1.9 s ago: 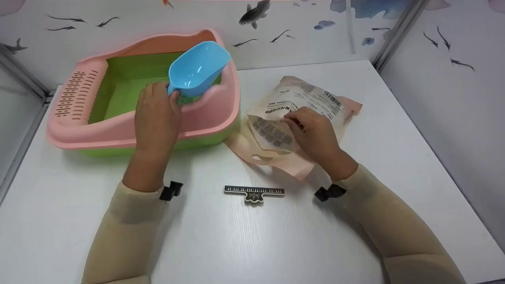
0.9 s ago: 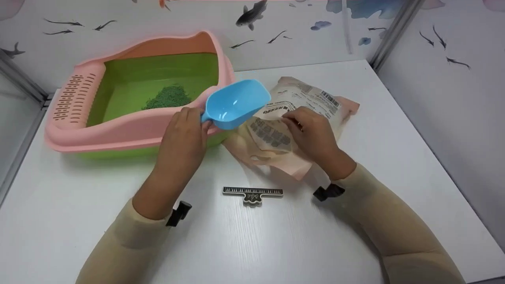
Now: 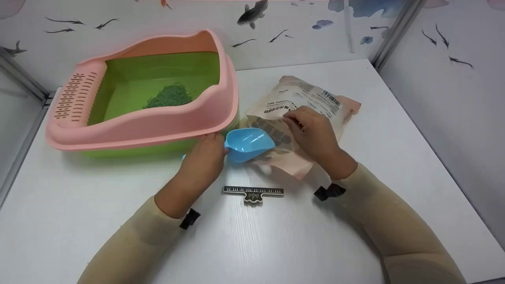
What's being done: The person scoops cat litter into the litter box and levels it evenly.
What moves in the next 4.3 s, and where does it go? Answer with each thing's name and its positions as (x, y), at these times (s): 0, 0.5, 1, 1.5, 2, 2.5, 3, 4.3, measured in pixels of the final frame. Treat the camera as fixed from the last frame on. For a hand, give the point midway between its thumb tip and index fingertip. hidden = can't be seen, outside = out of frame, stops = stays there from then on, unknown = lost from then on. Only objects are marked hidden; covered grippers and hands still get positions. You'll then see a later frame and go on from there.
blue plastic scoop: (246, 145) (246, 146) (251, 144) (259, 138) (269, 131) (278, 127) (283, 124) (282, 121)
left hand: (229, 148) (231, 149) (235, 148) (243, 139) (258, 134) (268, 132) (274, 126) (286, 117)
right hand: (286, 121) (286, 122) (286, 122) (287, 119) (289, 116) (290, 114) stops

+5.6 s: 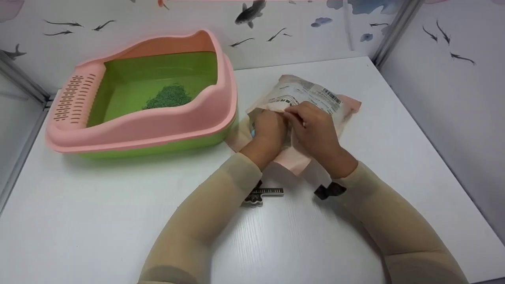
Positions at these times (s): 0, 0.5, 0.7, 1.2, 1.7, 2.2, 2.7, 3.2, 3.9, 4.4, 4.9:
blue plastic scoop: hidden (284, 124) (283, 125) (276, 126) (271, 130) (268, 132) (266, 133) (262, 134) (249, 133) (233, 98) (217, 71)

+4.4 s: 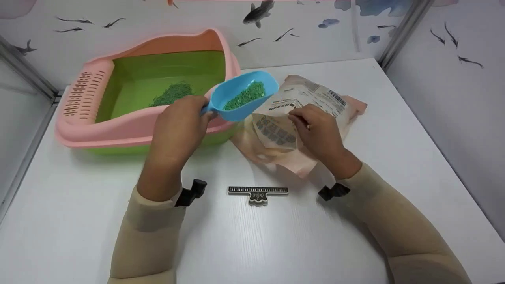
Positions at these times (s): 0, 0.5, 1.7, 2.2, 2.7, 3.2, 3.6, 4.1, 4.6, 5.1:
blue plastic scoop: (241, 97) (225, 70) (204, 65) (194, 75) (184, 77) (181, 82) stops
left hand: (218, 116) (205, 93) (189, 88) (179, 90) (171, 86) (171, 89) (174, 90) stops

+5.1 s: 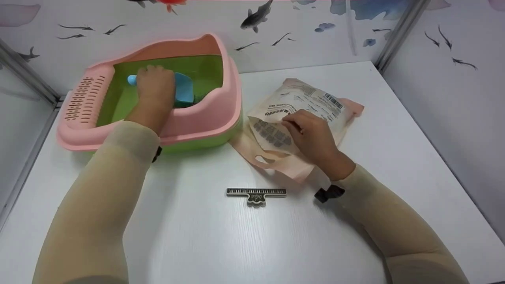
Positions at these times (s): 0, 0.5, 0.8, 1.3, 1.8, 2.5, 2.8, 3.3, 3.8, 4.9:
blue plastic scoop: (180, 88) (178, 83) (176, 79) (181, 71) (186, 72) (190, 75) (193, 78) (189, 88) (196, 125) (187, 162)
left hand: (173, 91) (168, 86) (166, 85) (166, 82) (170, 89) (173, 95) (173, 99) (171, 114) (175, 143) (168, 169)

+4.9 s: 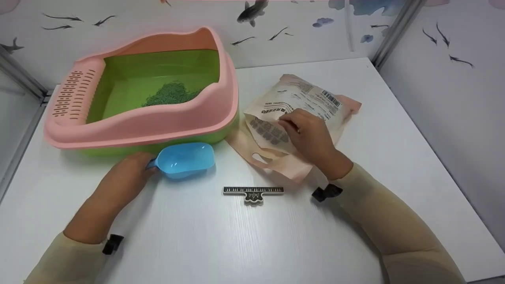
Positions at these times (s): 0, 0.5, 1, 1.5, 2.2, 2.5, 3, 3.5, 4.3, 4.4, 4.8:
pink cat litter bag: (294, 125) (294, 125) (294, 125) (296, 126) (300, 129) (301, 130) (299, 132) stops
left hand: (163, 167) (158, 164) (198, 145) (255, 129) (263, 129) (265, 131) (267, 130) (258, 127) stops
right hand: (282, 124) (283, 124) (284, 124) (290, 125) (299, 133) (299, 134) (297, 140) (294, 151) (325, 157) (327, 160) (322, 171)

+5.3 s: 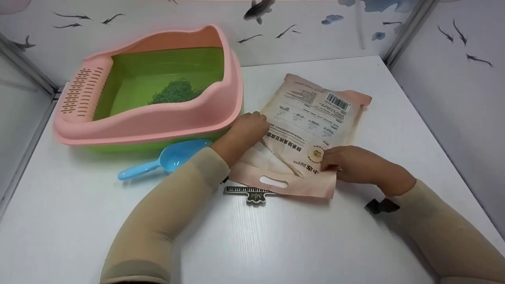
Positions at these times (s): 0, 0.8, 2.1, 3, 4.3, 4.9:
pink cat litter bag: (303, 136) (309, 129) (315, 118) (314, 115) (308, 107) (309, 107)
left hand: (265, 131) (264, 133) (270, 124) (268, 122) (305, 124) (284, 125)
right hand: (327, 174) (339, 160) (356, 129) (339, 142) (334, 130) (336, 131)

